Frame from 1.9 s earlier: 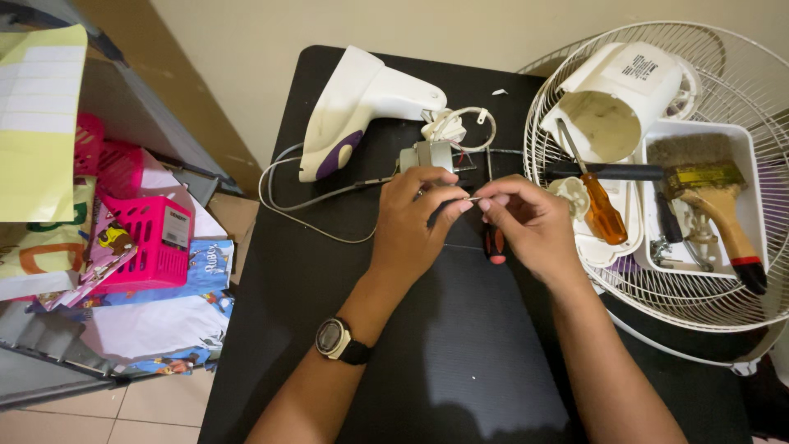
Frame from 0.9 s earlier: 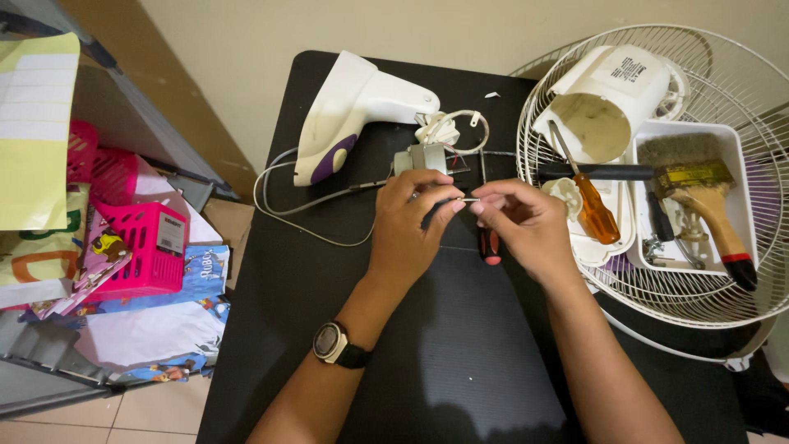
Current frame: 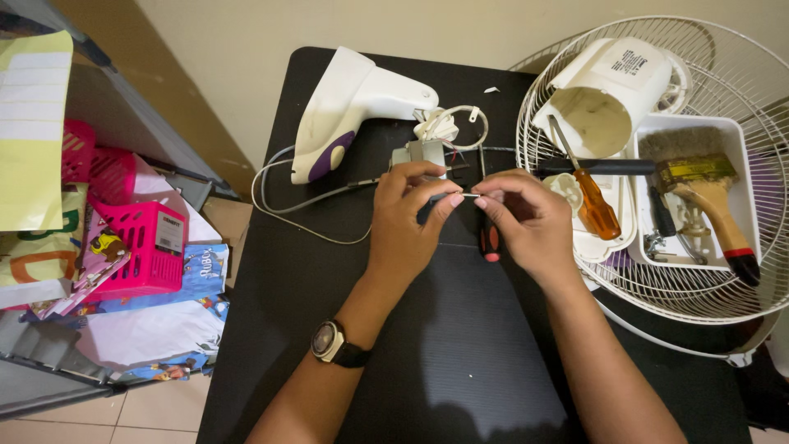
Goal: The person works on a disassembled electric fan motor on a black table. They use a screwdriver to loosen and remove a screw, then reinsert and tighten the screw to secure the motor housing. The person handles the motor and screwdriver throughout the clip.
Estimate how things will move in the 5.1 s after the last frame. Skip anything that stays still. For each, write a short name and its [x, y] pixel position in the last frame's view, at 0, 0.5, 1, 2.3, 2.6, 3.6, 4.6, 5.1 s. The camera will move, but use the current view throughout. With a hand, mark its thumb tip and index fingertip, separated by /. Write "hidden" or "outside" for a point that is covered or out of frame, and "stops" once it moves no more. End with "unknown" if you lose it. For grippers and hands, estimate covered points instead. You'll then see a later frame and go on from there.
gray metal fan motor: [419, 157] [419, 157] [419, 157] [423, 167] [427, 169] [433, 165] [468, 157] [466, 157]
long silver screw: [471, 195] [474, 191] [451, 203] [463, 196] [469, 198] [497, 185] [513, 178] [514, 182]
small metal washer: hidden [446, 187] hidden hidden hidden hidden [400, 228] hidden
left hand: [461, 201]/[455, 188] [448, 192]/[444, 180] [364, 213]/[364, 206] [411, 206]/[394, 161] [434, 197]/[407, 140] [451, 193]/[413, 130] [465, 183]/[435, 133] [469, 173]/[439, 129]
right hand: [479, 202]/[481, 187] [489, 191]/[490, 181] [464, 200]/[465, 192] [476, 194]/[477, 187] [481, 194]/[480, 186] [512, 179]/[505, 171] [524, 175]/[523, 166] [528, 181]/[528, 175]

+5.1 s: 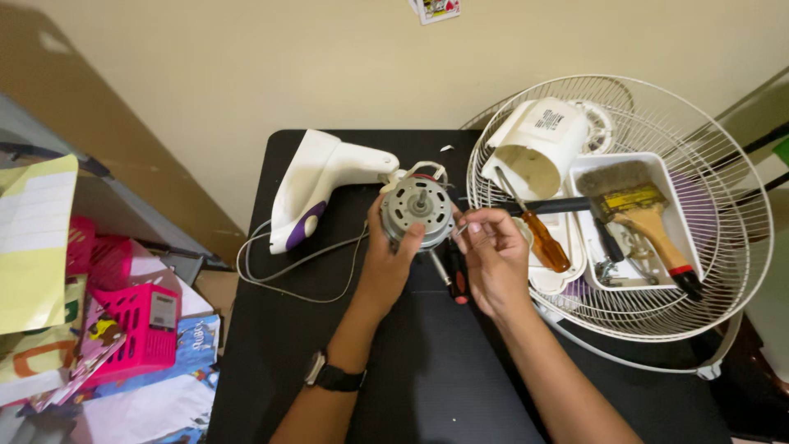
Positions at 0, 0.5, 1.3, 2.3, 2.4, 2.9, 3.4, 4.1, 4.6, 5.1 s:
gray metal fan motor: [418, 211] [415, 213] [402, 219] [406, 232] [406, 232] [401, 236] stops
long silver screw: [461, 228] [455, 228] [434, 237] [434, 239] [436, 241] [434, 237] [433, 237] [427, 235] stops
left hand: [420, 225]/[392, 190] [424, 230]/[400, 190] [414, 242]/[384, 197] [425, 252]/[384, 211] [424, 251]/[382, 210] [409, 264]/[375, 192] [411, 248]/[374, 184] [402, 243]/[368, 188] stops
right hand: [473, 226]/[472, 221] [468, 224]/[465, 220] [447, 233]/[444, 228] [442, 234]/[438, 230] [444, 233]/[441, 228] [441, 241]/[442, 235] [442, 244]/[443, 241] [433, 244]/[435, 238] [427, 239]/[428, 235] [425, 238]/[428, 235]

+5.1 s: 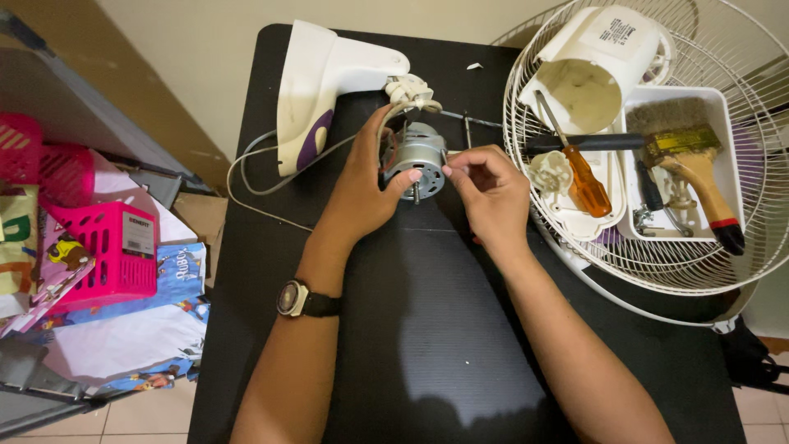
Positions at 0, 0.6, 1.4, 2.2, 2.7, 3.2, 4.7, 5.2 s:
gray metal fan motor: [414, 163] [415, 162] [410, 162] [409, 161] [415, 157] [413, 152] [424, 143] [424, 143]
long silver screw: [445, 162] [443, 157] hidden hidden hidden hidden [462, 185] [468, 167]
small metal washer: hidden hidden hidden [378, 219] [378, 219] hidden hidden [472, 172]
left hand: [422, 174]/[388, 104] [419, 176]/[388, 104] [412, 174]/[384, 108] [404, 166]/[385, 103] [386, 157]/[376, 125] [378, 215]/[372, 197] [426, 182]/[419, 174] [463, 174]/[461, 167]
right hand: [447, 170]/[452, 166] [445, 162]/[446, 156] [439, 160]/[440, 137] [435, 161]/[436, 139] [438, 169]/[446, 154] [431, 183]/[446, 168] [475, 175]/[466, 166] [476, 169]/[466, 176]

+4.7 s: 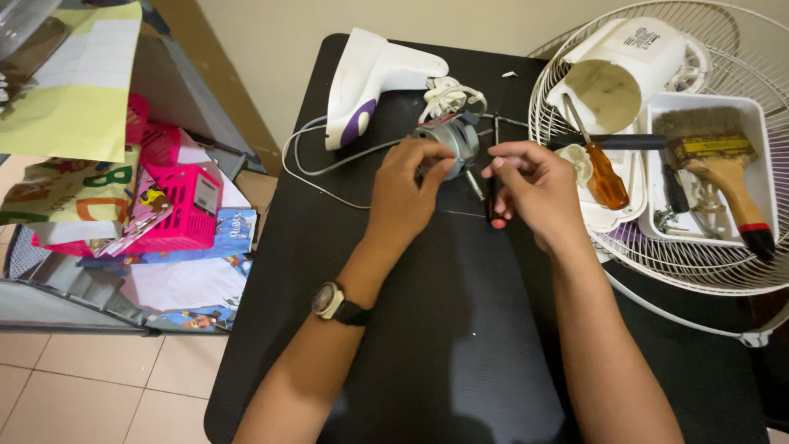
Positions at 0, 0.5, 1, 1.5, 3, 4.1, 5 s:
long silver screw: [486, 171] [493, 156] [491, 163] [496, 159] [462, 149] [449, 149] [450, 143]
left hand: [451, 163]/[446, 155] [485, 157]/[483, 150] [490, 162]/[483, 155] [478, 160]/[473, 147] [441, 165]/[428, 110] [441, 165]/[426, 110] [442, 165]/[430, 148]
right hand: [498, 163]/[491, 155] [500, 158]/[491, 165] [496, 165]/[491, 165] [502, 156]/[497, 161] [470, 151]/[469, 140] [456, 148]/[455, 139] [458, 146]/[460, 134]

